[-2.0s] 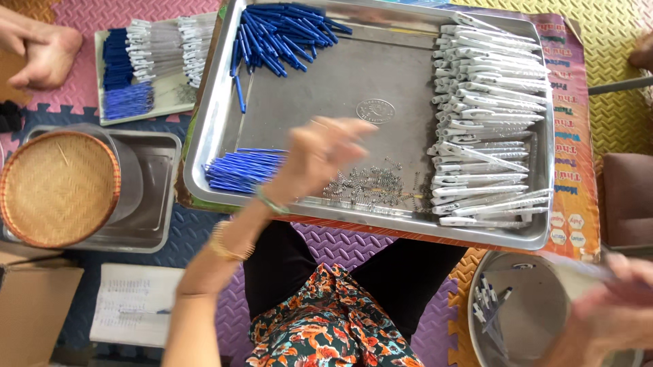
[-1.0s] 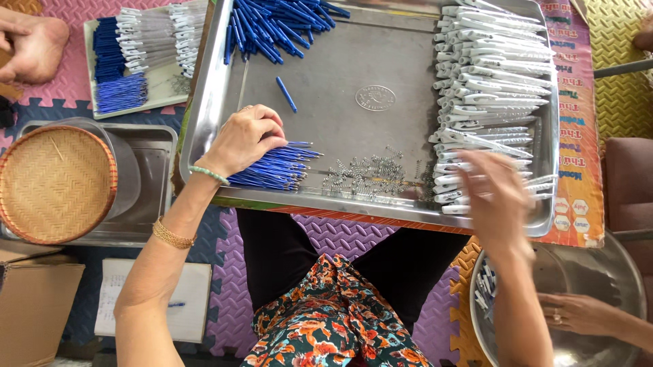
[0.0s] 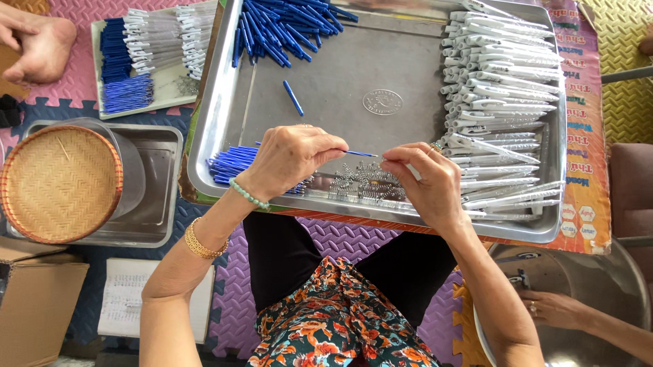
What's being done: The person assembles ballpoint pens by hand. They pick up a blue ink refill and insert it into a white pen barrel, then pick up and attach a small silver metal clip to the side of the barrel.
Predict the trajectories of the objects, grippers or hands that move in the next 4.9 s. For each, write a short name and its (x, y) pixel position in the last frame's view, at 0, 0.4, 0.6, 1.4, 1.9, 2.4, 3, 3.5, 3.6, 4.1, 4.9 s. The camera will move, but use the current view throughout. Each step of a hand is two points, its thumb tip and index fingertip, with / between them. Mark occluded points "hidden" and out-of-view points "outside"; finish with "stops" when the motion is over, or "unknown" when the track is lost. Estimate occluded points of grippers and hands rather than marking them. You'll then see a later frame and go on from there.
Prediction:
thin blue ink refill: (335, 151) (343, 154) (353, 157) (349, 115) (341, 119) (343, 133) (337, 133) (338, 137) (337, 144) (321, 130) (352, 137)
small metal spring: (380, 157) (380, 155) (380, 153) (379, 148) (384, 150) (390, 151) (382, 146) (393, 143) (396, 146) (410, 134) (387, 147)
left hand: (342, 150)/(343, 150) (353, 152)/(353, 152) (356, 155)/(355, 153) (374, 141)/(378, 132) (372, 135)/(369, 126) (371, 138)/(367, 137) (368, 136)/(361, 134) (374, 144)/(366, 140) (374, 147)/(367, 146) (330, 125)/(349, 126) (388, 156)/(389, 141)
right hand: (384, 163)/(384, 156) (380, 162)/(377, 160) (373, 163)/(372, 158) (374, 156)/(390, 146) (372, 154)/(393, 139) (374, 149)/(387, 145) (380, 151)/(387, 146) (392, 147)/(394, 134) (398, 148)/(395, 134) (417, 143)/(419, 129) (386, 154)/(394, 142)

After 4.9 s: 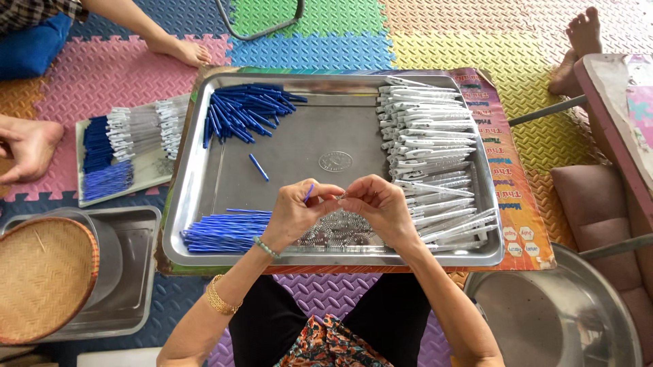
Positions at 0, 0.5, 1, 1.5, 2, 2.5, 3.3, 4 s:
thin blue ink refill: (309, 193) (318, 194) (291, 162) (299, 165) (318, 178) (314, 182) (314, 169) (306, 160)
white pen barrel: hidden hidden hidden hidden hidden (435, 180) (395, 194) (363, 203)
small metal spring: (341, 198) (351, 193) (362, 189) (353, 187) (358, 186) (352, 188) hidden hidden
left hand: (343, 205)/(341, 192) (339, 205)/(341, 193) (302, 151)/(317, 138) (299, 149)/(314, 130) (326, 168)/(350, 158) (328, 174)/(343, 167) (334, 163)/(345, 157) (340, 175)/(343, 156)
right hand: (340, 204)/(346, 192) (353, 196)/(350, 187) (370, 189)/(371, 182) (355, 188)/(359, 183) (362, 185)/(365, 180) (432, 185)/(430, 174) (399, 199)/(399, 190) (358, 206)/(358, 198)

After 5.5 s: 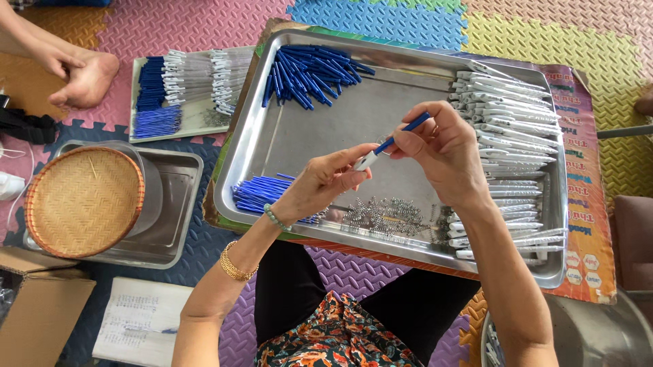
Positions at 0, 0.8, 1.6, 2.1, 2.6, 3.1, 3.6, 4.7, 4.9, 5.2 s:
white pen barrel: (352, 171) (361, 192) (365, 192) (373, 201) (373, 199) (376, 198) (383, 188) (512, 361) (523, 332) (523, 332)
dark blue pen plunger: (402, 133) (412, 148) (418, 152) (420, 156) (419, 157) (408, 165) (409, 145) hidden hidden hidden
left hand: (362, 176)/(373, 145) (369, 176)/(392, 161) (373, 175)/(395, 167) (379, 179)/(403, 175) (379, 179)/(402, 172) (381, 178)/(402, 167) (391, 176)/(410, 165) unknown
right hand: (399, 136)/(407, 119) (410, 140)/(408, 132) (417, 143)/(413, 139) (415, 147)/(421, 149) (412, 151)/(419, 135) (417, 166)/(415, 145) (425, 189)/(418, 165) (507, 360)/(530, 364) (572, 328)/(596, 329) (615, 252)/(624, 243)

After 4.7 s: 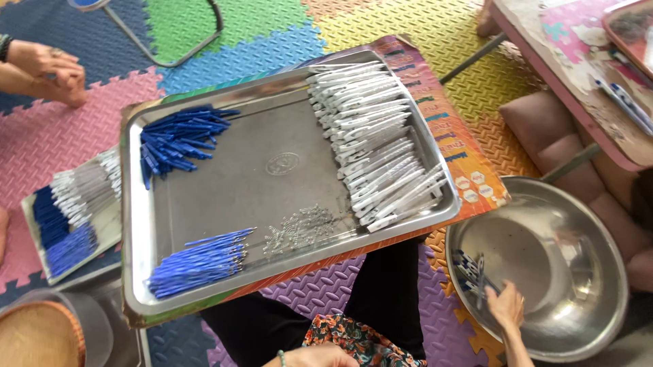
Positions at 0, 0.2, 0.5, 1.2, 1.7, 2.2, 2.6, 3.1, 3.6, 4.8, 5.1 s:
white pen barrel: (488, 285) (477, 258) stops
thin blue ink refill: hidden hidden hidden hidden (235, 236) (230, 233) (230, 223) hidden hidden (245, 192) (244, 190)
right hand: (485, 287)/(503, 279) (505, 233)/(521, 224) (471, 164)/(472, 154) (397, 178)/(384, 167) (382, 180)/(364, 166) (304, 214)/(310, 211) (298, 209)/(296, 204) (292, 208)/(285, 206) (286, 224)/(281, 221) (385, 189)/(379, 178) (377, 184)/(372, 178)

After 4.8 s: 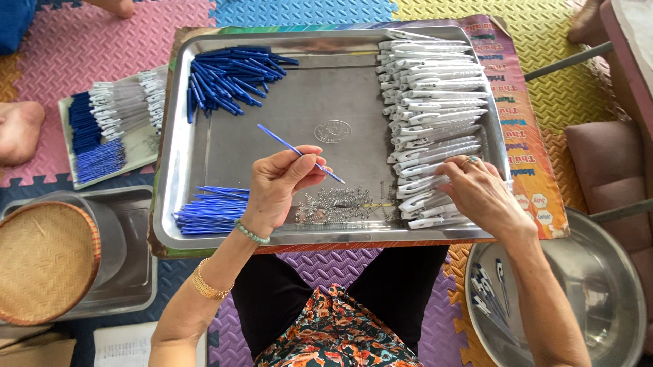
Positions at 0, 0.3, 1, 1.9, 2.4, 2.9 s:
thin blue ink refill: (300, 153) (302, 152) (268, 145) (223, 191) (244, 205) hidden
white pen barrel: (434, 180) (432, 173) (354, 180) (210, 167) (242, 176) (285, 183)
dark blue pen plunger: hidden hidden hidden (257, 96) (302, 124) (330, 134)
left hand: (312, 158)/(317, 150) (313, 158)/(321, 150) (288, 150)/(292, 138) (198, 151)/(202, 126) (239, 159)/(246, 137) (301, 172)/(304, 149)
right hand: (440, 188)/(437, 174) (436, 181)/(433, 173) (355, 186)/(351, 177) (258, 106)/(256, 91) (309, 134)/(309, 126) (310, 158)/(311, 150)

